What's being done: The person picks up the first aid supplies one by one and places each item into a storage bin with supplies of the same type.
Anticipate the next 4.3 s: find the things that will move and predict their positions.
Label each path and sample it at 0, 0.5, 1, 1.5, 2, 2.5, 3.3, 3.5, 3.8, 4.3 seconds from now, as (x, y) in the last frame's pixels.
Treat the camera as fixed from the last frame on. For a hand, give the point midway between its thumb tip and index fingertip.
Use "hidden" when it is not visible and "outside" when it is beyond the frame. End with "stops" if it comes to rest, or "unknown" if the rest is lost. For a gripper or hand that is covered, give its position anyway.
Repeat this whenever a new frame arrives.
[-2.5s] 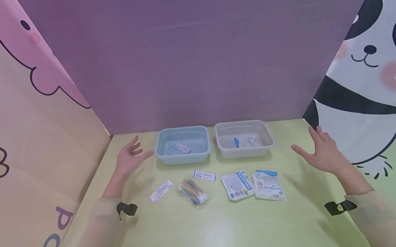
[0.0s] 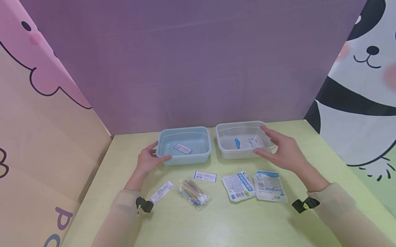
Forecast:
right hand: (263, 138) (253, 140) (243, 143) (233, 150) (221, 158) (213, 164) (202, 175) (199, 178) (197, 184) (195, 191)

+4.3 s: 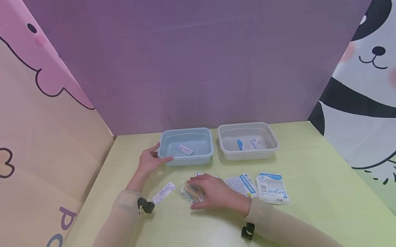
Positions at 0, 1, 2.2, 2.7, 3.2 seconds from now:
clear bag of cotton swabs: (195, 193) (197, 188) (199, 147) (193, 143) (192, 140)
right hand: (197, 192) (203, 187) (204, 148) (198, 143) (196, 142)

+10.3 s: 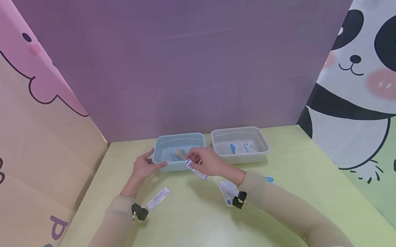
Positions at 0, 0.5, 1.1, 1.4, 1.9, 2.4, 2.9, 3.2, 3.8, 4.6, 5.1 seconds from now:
blue-edged wrapped adhesive bandage: (196, 169) (189, 153) (188, 142) (188, 142) (187, 146) (188, 148) (189, 152) stops
right hand: (196, 161) (196, 145) (198, 136) (198, 137) (196, 139) (195, 140) (192, 138) (190, 140) (184, 150) (182, 163) (179, 172)

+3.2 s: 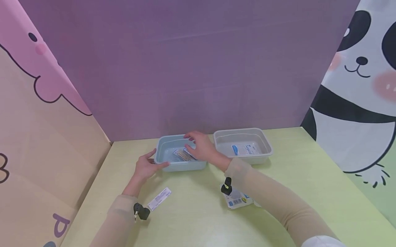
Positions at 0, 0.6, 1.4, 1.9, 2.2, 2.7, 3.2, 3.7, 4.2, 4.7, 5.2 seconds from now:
white wrapped adhesive bandage: (160, 199) (160, 199) (160, 199) (160, 199) (160, 199) (160, 199) (160, 200) (168, 200) (171, 198) (176, 188) (179, 171)
right hand: (192, 140) (186, 151) (184, 164) (181, 172) (178, 179) (173, 188) (173, 193) (185, 196) (185, 194) (188, 186) (192, 170)

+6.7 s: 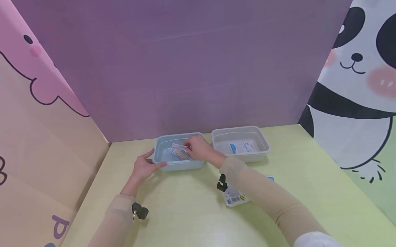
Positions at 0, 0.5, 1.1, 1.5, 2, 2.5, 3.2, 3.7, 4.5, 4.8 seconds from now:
white wrapped adhesive bandage: (181, 148) (184, 158) stops
right hand: (192, 146) (191, 147) (196, 145) (206, 141) (212, 140) (220, 140) (231, 139) (239, 138) (252, 138) (257, 139)

